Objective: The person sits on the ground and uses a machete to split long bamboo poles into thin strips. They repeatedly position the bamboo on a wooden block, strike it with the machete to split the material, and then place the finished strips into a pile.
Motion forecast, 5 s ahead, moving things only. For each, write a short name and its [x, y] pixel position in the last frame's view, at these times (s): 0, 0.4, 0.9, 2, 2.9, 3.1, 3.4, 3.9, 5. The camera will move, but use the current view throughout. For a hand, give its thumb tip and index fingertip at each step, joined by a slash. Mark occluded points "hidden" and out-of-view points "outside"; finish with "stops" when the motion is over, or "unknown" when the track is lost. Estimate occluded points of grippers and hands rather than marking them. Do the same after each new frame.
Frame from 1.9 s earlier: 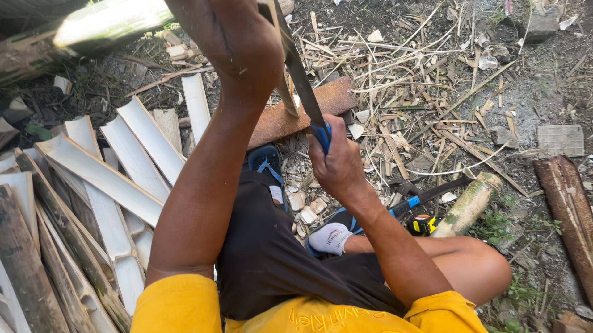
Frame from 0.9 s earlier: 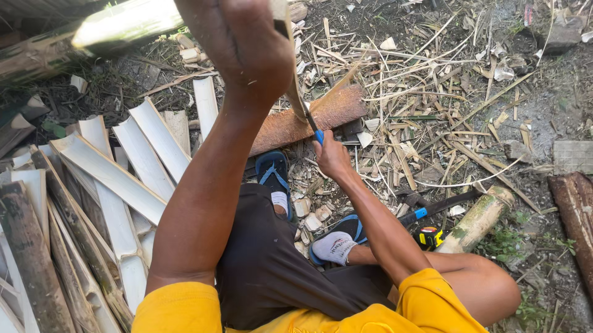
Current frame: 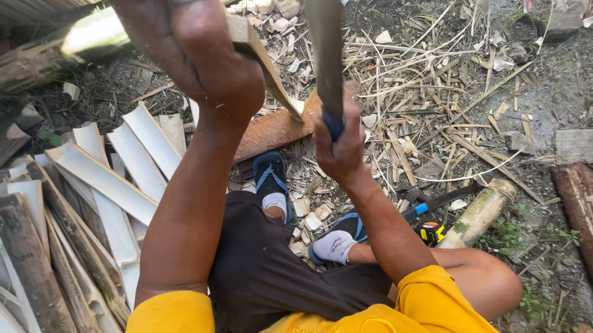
machete with blue handle: [328, 60] [290, 84] [303, 112] [268, 72] [255, 71] [260, 79] [289, 109] [297, 117] [302, 71]
long split bamboo piece: [271, 74] [264, 76] [260, 76] [266, 119] [253, 115] [251, 114] [255, 115] [236, 116] [217, 77]
left hand: [192, 17]/[192, 9] [196, 31]/[199, 20] [186, 55]/[196, 42] [203, 124]/[232, 108] [172, 94]/[204, 107] [149, 93]/[192, 98] [138, 118]/[193, 113] [73, 128]/[152, 123] [94, 66]/[132, 66]
right hand: [320, 124]/[328, 116] [310, 135]/[318, 131] [317, 154]/[327, 151] [294, 139]/[305, 118] [287, 138]/[296, 124] [289, 144]/[297, 136] [296, 141]/[303, 137] [300, 144]/[308, 137] [314, 126]/[322, 119]

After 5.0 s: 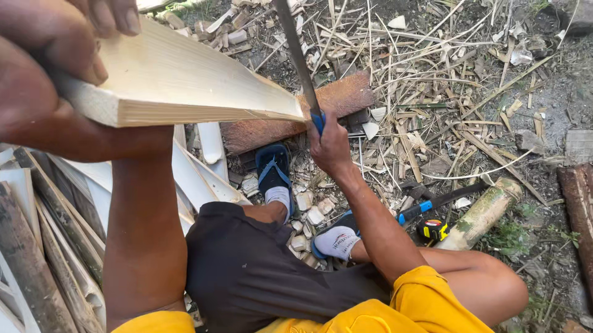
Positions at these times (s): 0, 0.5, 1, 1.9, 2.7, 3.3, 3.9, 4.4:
machete with blue handle: [301, 67] [306, 66] [299, 88] [300, 120] [363, 154] [287, 114] [299, 117] [313, 127]
long split bamboo piece: [204, 88] [201, 94] [206, 90] [195, 97] [221, 94] [212, 131] [208, 132] [204, 125]
left hand: [61, 81]/[107, 77] [52, 69]/[86, 66] [13, 70]/[72, 52] [50, 65]/[15, 21] [142, 49]/[91, 26] [131, 101]/[162, 60] [129, 103]/[151, 71] [106, 82]/[117, 40]
right hand: [312, 125]/[321, 117] [317, 128]/[325, 123] [312, 140]/[320, 135] [314, 165]/[323, 158] [354, 182]/[360, 174] [317, 198]/[312, 197] [318, 181]/[320, 184] [325, 165]/[324, 171]

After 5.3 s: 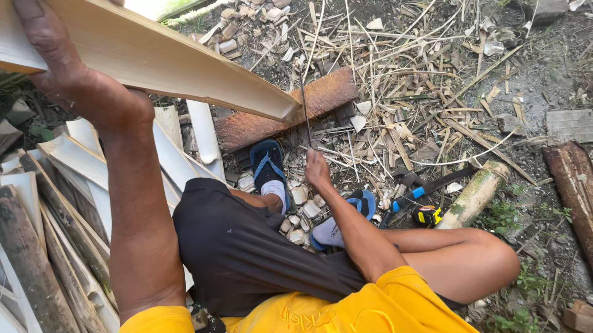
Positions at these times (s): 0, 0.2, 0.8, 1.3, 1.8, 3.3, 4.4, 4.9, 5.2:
machete with blue handle: [306, 111] [300, 106] [302, 102] [266, 77] [270, 80] [299, 91] [334, 123] [318, 127] [307, 80]
long split bamboo piece: [181, 67] [173, 66] [216, 57] [222, 58] [223, 49] [231, 61] [220, 53] [175, 86] [174, 103]
left hand: [44, 32]/outside [39, 32]/[69, 9] [191, 49]/[68, 6] [199, 36]/[75, 24] [200, 24]/[72, 6] [208, 37]/[94, 6] [200, 40]/[125, 24] [252, 96]/[224, 68] [259, 101]/[225, 75]
right hand: [309, 147]/[310, 157] [312, 150]/[312, 154] [316, 145]/[316, 157] [288, 133]/[290, 141] [296, 146]/[297, 142] [319, 144]/[322, 150] [339, 156]/[333, 167] [328, 168]/[335, 167] [319, 135]/[325, 130]

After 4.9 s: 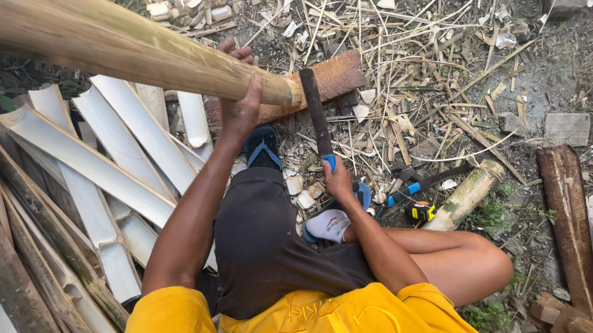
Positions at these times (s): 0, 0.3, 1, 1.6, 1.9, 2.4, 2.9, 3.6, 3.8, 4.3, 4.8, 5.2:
machete with blue handle: [318, 118] [316, 68] [311, 51] [304, 49] [294, 77] [300, 68] [313, 97] [328, 124] [323, 128] [317, 135] [257, 89] [257, 98]
long split bamboo piece: [171, 60] [170, 80] [163, 79] [165, 77] [165, 85] [167, 87] [173, 143] [187, 155] [227, 76] [256, 55] [213, 80] [176, 81]
left hand: [257, 81]/[230, 45] [265, 88]/[230, 54] [273, 88]/[251, 55] [274, 90]/[252, 59] [276, 97]/[254, 64] [272, 93]/[249, 64] [224, 132]/[204, 120] [236, 151]/[233, 117] [234, 102]/[214, 56] [288, 59]/[249, 22] [184, 60]/outside [195, 87]/[54, 21]
right hand: [324, 162]/[330, 161] [322, 130]/[329, 125] [314, 103]/[320, 97] [311, 105]/[317, 100] [307, 119]/[318, 112] [303, 120]/[314, 113] [318, 146]/[326, 144] [326, 171]/[333, 171] [323, 176]/[330, 174] [322, 180]/[330, 176] [292, 159]/[299, 139] [292, 158]/[301, 141]

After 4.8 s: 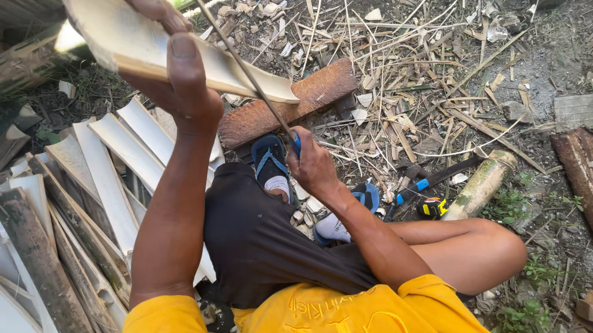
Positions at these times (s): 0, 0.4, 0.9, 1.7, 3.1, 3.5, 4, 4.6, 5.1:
machete with blue handle: [255, 83] [257, 92] [279, 107] [222, 68] [313, 117] [318, 115] [299, 91] [308, 113] [307, 99]
long split bamboo piece: [208, 67] [178, 66] [182, 73] [196, 86] [191, 87] [195, 63] [208, 73] [197, 72] [196, 70]
left hand: [183, 49]/outside [192, 70]/[88, 25] [193, 70]/[81, 27] [195, 93]/[102, 11] [175, 81]/[70, 2] [117, 52]/outside [148, 66]/[217, 46] [141, 55]/[197, 33] [150, 54]/[198, 30]
right hand: [291, 144]/[297, 126] [293, 145]/[300, 129] [297, 143]/[304, 129] [278, 135]/[287, 120] [314, 151]/[324, 149] [322, 150]/[327, 152] [316, 142]/[316, 150] [321, 145]/[323, 149] [321, 140]/[323, 146]

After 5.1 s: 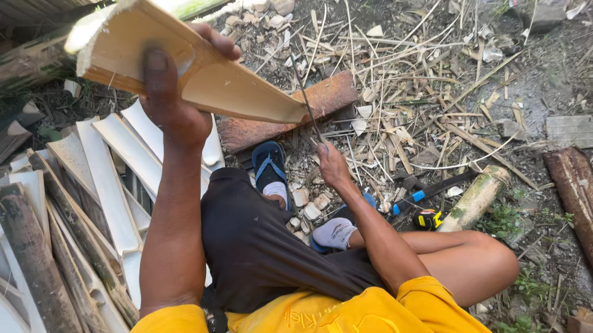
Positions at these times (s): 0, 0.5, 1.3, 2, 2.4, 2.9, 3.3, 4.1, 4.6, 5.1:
machete with blue handle: [308, 104] [310, 111] [326, 114] [285, 83] [305, 89] [322, 112] [327, 130] [317, 62] [312, 42] [286, 64]
long split bamboo piece: [199, 79] [191, 79] [199, 95] [202, 51] [194, 54] [205, 57] [173, 85] [178, 117] stops
left hand: [156, 64]/[201, 40] [129, 58]/[169, 33] [145, 84]/[202, 63] [227, 61]/[124, 57] [217, 50]/[113, 46] [185, 39]/[94, 45] [244, 82]/[218, 51] [259, 100]/[235, 78] [263, 98]/[240, 76] [266, 100]/[244, 77]
right hand: [322, 144]/[323, 150] [321, 148]/[324, 153] [337, 150]/[339, 159] [305, 145]/[307, 145] [318, 134]/[321, 150] [330, 139]/[334, 151] [328, 172]/[331, 169] [305, 107]/[312, 101] [306, 85]/[312, 80] [304, 112]/[310, 110]

